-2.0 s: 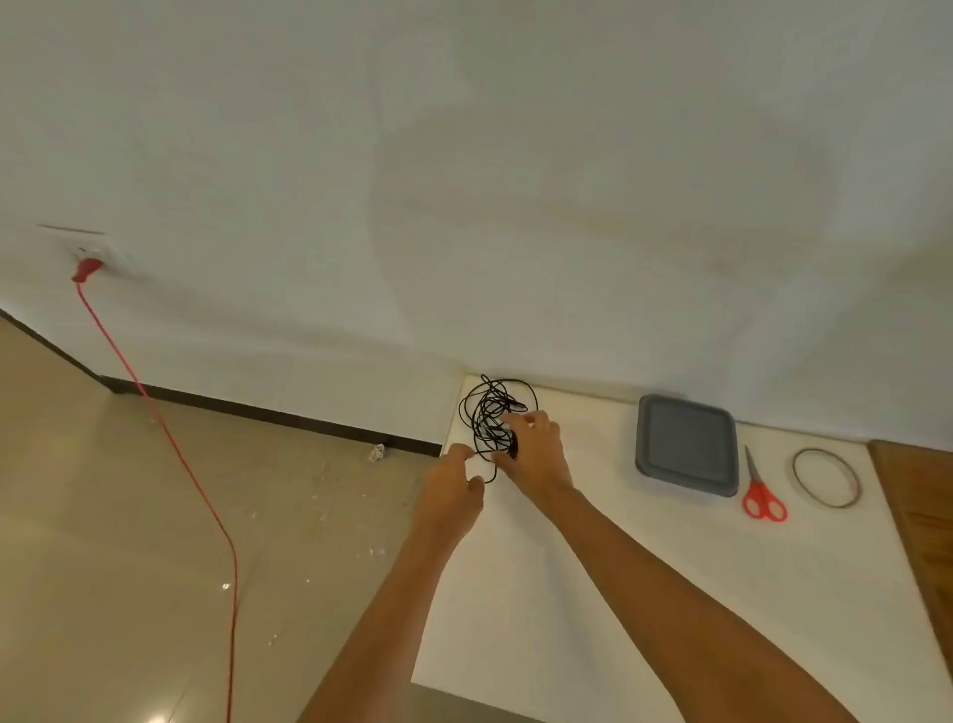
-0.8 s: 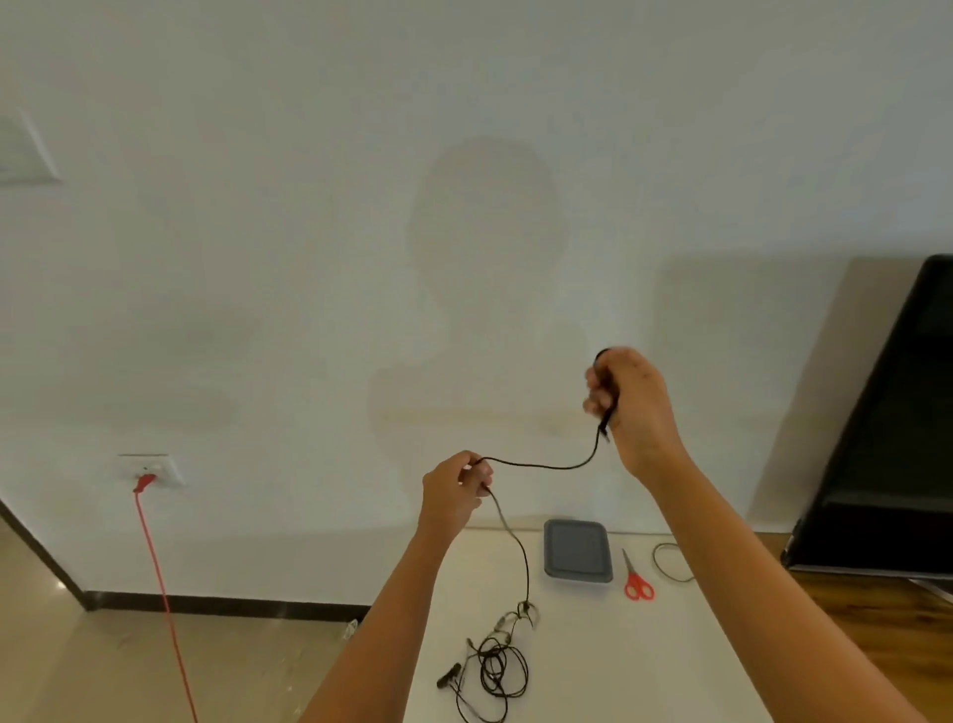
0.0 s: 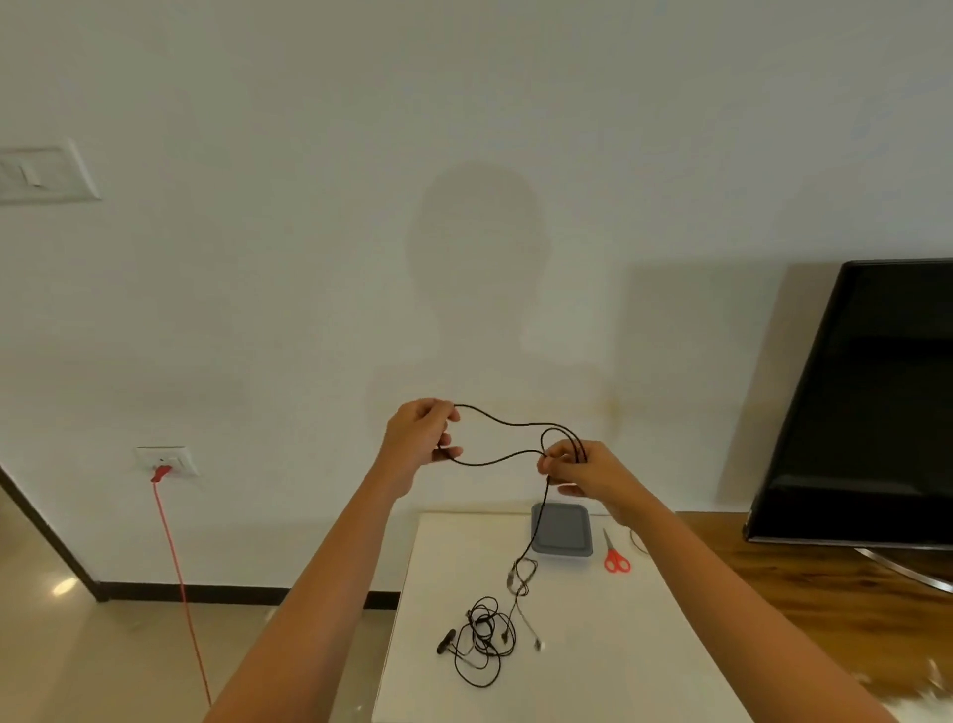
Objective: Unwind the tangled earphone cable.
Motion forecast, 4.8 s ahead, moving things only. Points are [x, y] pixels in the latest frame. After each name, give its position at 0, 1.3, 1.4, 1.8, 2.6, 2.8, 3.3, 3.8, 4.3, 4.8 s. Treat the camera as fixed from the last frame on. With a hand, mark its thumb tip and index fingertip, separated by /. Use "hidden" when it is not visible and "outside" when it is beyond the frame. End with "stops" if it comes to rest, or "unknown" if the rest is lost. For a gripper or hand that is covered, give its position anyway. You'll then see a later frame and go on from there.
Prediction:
black wired earphones: [514, 452] [576, 500] [572, 520] [524, 518] [521, 523] [535, 527] [542, 537] [544, 526] [596, 530] [595, 459]
left hand: [447, 405]/[458, 420] [474, 495]/[491, 506] [457, 489]/[472, 497] [440, 490]/[453, 487] [500, 490]/[516, 471] [492, 485]/[510, 470] [495, 503]/[515, 502] [506, 539]/[517, 509] [434, 573]/[441, 584] [460, 624]/[470, 640]
right hand: [542, 465]/[540, 468] [624, 437]/[619, 443] [596, 462]/[585, 466] [588, 517]/[576, 521] [522, 521]/[509, 520] [535, 504]/[529, 506] [548, 514]/[542, 515] [569, 509]/[554, 515] [675, 435]/[650, 427] [609, 376]/[593, 371]

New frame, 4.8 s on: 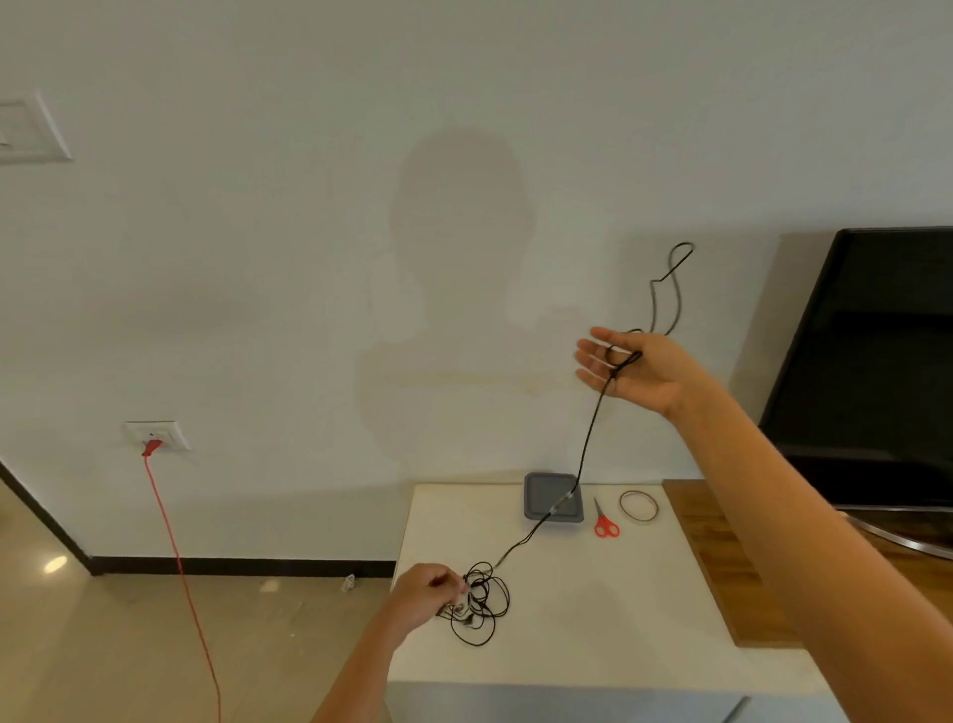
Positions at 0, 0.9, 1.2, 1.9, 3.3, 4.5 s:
black wired earphones: [591, 425] [557, 402] [535, 410] [535, 472] [545, 423] [498, 424]
left hand: [458, 584]/[468, 598] [489, 334]/[508, 330] [478, 336]/[475, 317] [552, 436]/[564, 440] [543, 415]/[540, 425] [491, 411]/[476, 408]
right hand: [607, 342]/[590, 337] [562, 418]/[550, 409] [572, 434]/[567, 416] [519, 397]/[515, 415] [534, 408]/[524, 427] [539, 446]/[538, 450]

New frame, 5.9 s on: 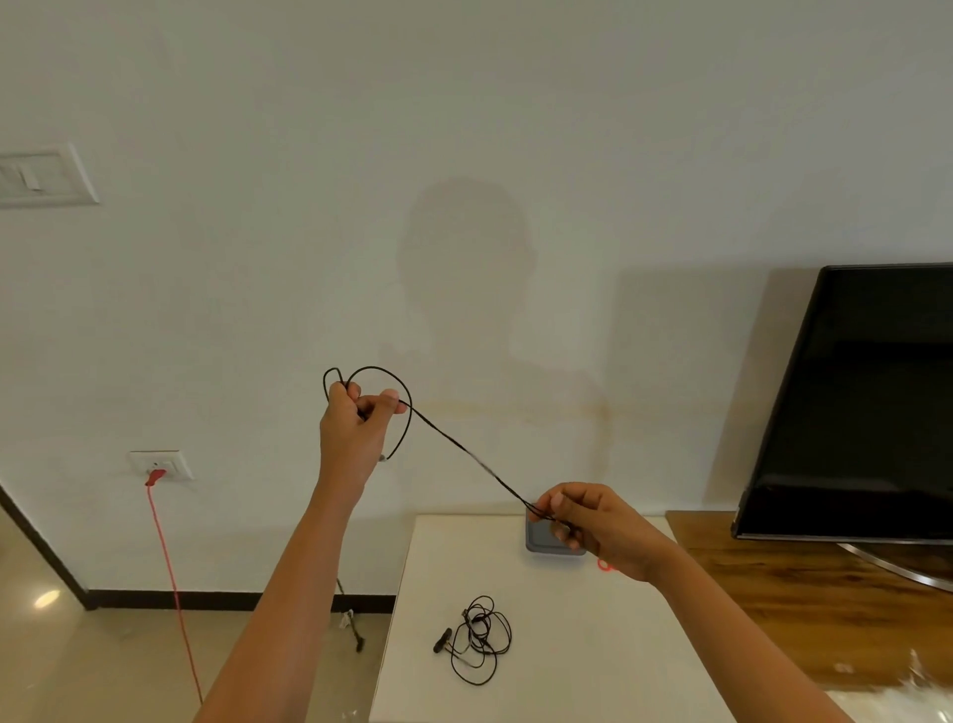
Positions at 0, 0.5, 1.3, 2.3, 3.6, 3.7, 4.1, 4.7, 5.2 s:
black wired earphones: [412, 413] [420, 415] [430, 410] [464, 513] [535, 477] [528, 536] [561, 476] [548, 490] [491, 504]
left hand: [389, 387]/[366, 400] [394, 390]/[370, 402] [412, 383]/[389, 394] [436, 445]/[438, 462] [474, 484]/[483, 504] [499, 488]/[496, 506] [486, 491]/[491, 523] [503, 489]/[509, 517] [468, 425]/[490, 441]
right hand: [548, 505]/[535, 517] [564, 479]/[550, 490] [536, 529]/[529, 493] [592, 501]/[583, 516] [596, 495]/[595, 467] [536, 493]/[529, 459] [615, 447]/[598, 446] [557, 434]/[541, 439] [498, 524]/[494, 549]

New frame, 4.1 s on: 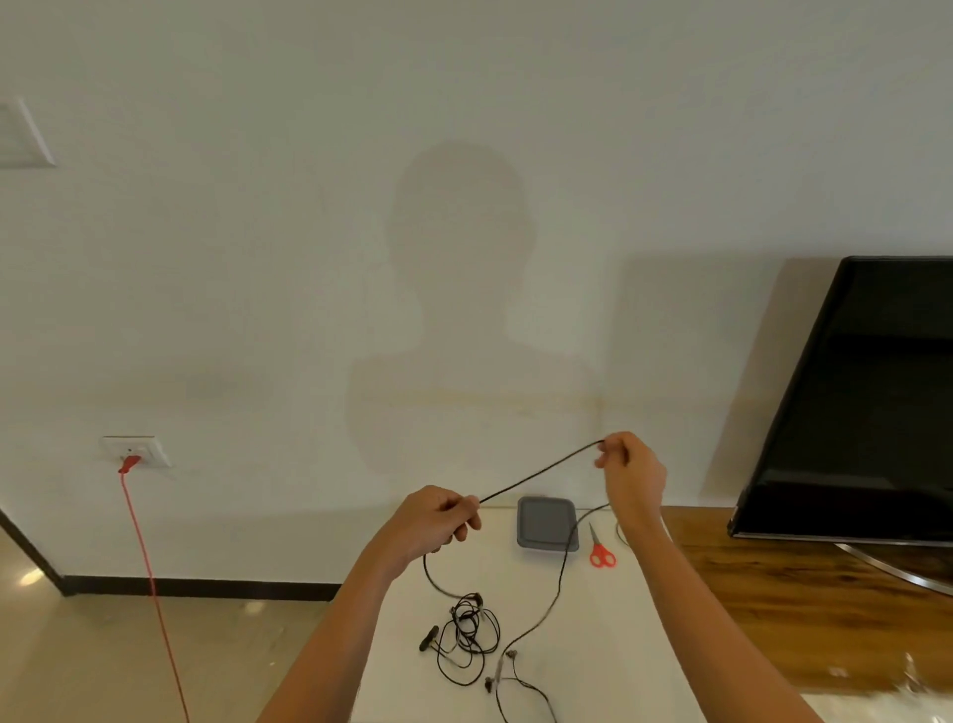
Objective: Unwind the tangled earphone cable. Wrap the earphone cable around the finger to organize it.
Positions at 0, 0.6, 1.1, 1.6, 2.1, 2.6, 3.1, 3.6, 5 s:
black wired earphones: [558, 477] [545, 495] [483, 510] [497, 507] [477, 503] [509, 513] [482, 517] [490, 496] [493, 544]
left hand: [477, 494]/[482, 528] [496, 493]/[502, 525] [459, 423]/[483, 441] [501, 469]/[529, 494] [480, 457]/[502, 467] [505, 476]/[526, 498] [496, 479]/[511, 499] [484, 463]/[512, 472] [501, 520]/[519, 539]
right hand: [616, 447]/[598, 445] [556, 433]/[538, 438] [490, 531]/[485, 559] [503, 423]/[505, 436] [501, 533]/[499, 561] [517, 446]/[517, 465] [506, 519]/[515, 557] [505, 516]/[500, 550] [508, 467]/[512, 473]

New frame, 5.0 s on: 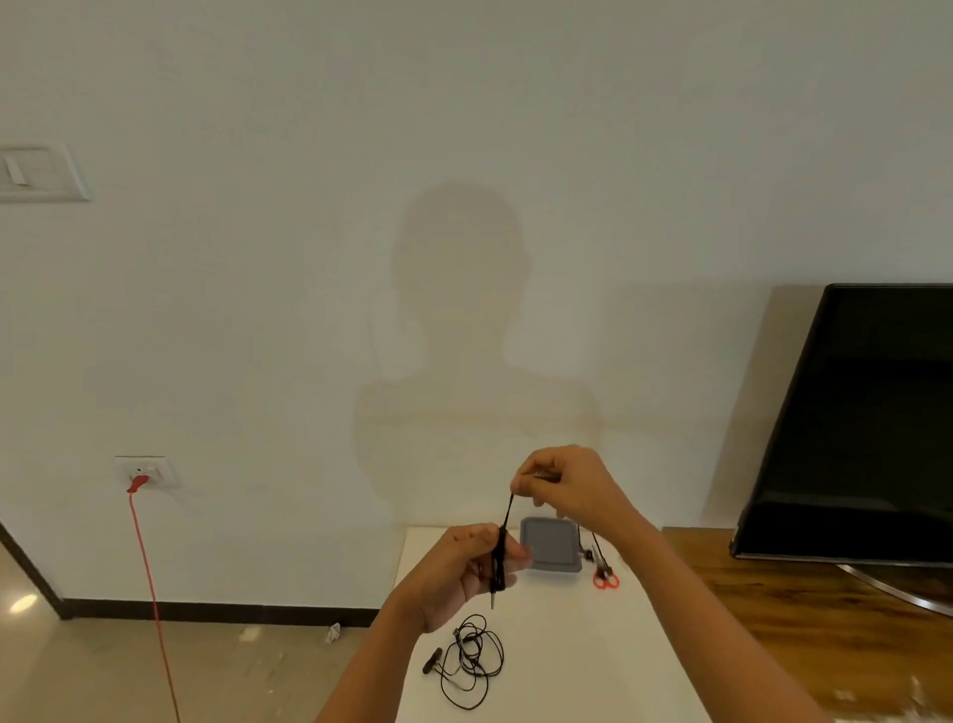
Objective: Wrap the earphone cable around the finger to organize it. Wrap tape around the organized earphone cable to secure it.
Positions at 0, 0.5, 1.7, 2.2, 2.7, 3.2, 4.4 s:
black wired earphones: [499, 558] [472, 520] [506, 546] [501, 583] [522, 579] [538, 575] [505, 499]
thin roll of tape: [638, 553] [638, 553] [638, 553] [638, 553] [638, 553] [638, 553] [548, 505]
left hand: [506, 534]/[523, 553] [465, 486]/[482, 506] [512, 515]/[538, 526] [517, 554]/[538, 582] [521, 560]/[534, 581] [530, 572]/[537, 573] [524, 470]/[530, 500]
right hand: [512, 482]/[516, 489] [500, 576]/[494, 627] [513, 523]/[500, 499] [524, 550]/[514, 555] [535, 556]/[526, 560] [624, 589]/[627, 563] [574, 520]/[547, 508]

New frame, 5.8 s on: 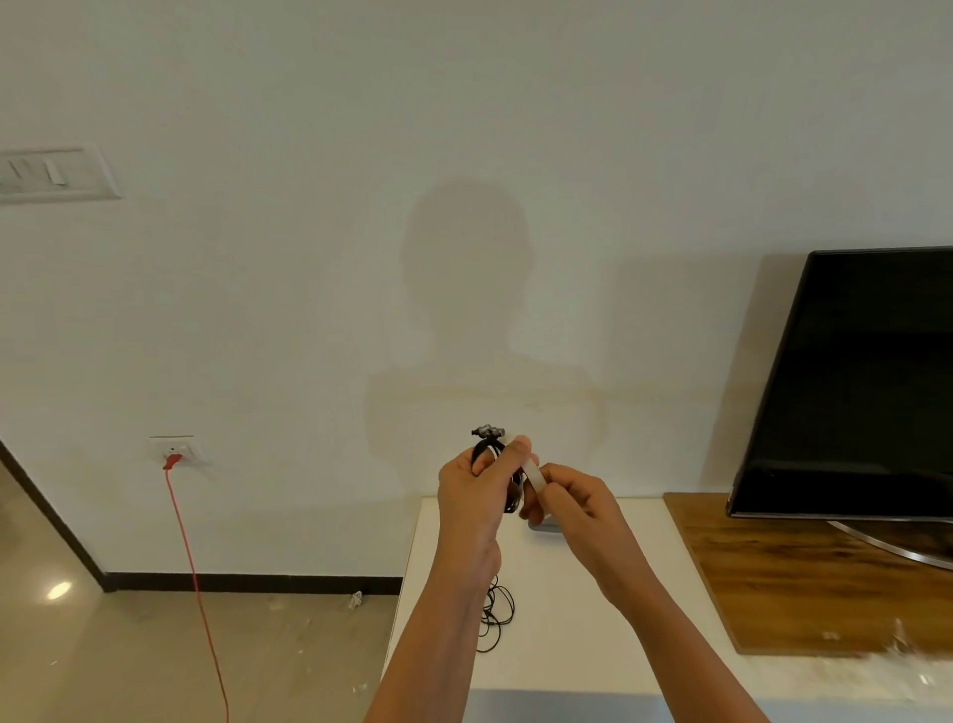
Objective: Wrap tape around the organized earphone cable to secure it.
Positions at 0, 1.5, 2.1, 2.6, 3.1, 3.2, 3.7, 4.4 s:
thin roll of tape: [533, 480] [522, 482] [524, 486] [525, 478] [524, 475] [524, 475] [524, 471] [522, 463]
left hand: [526, 441]/[524, 467] [507, 442]/[524, 469] [509, 448]/[517, 457] [511, 442]/[510, 458] [509, 439]/[510, 457] [507, 439]/[507, 456] [508, 434]/[509, 454] [497, 418]/[519, 439]

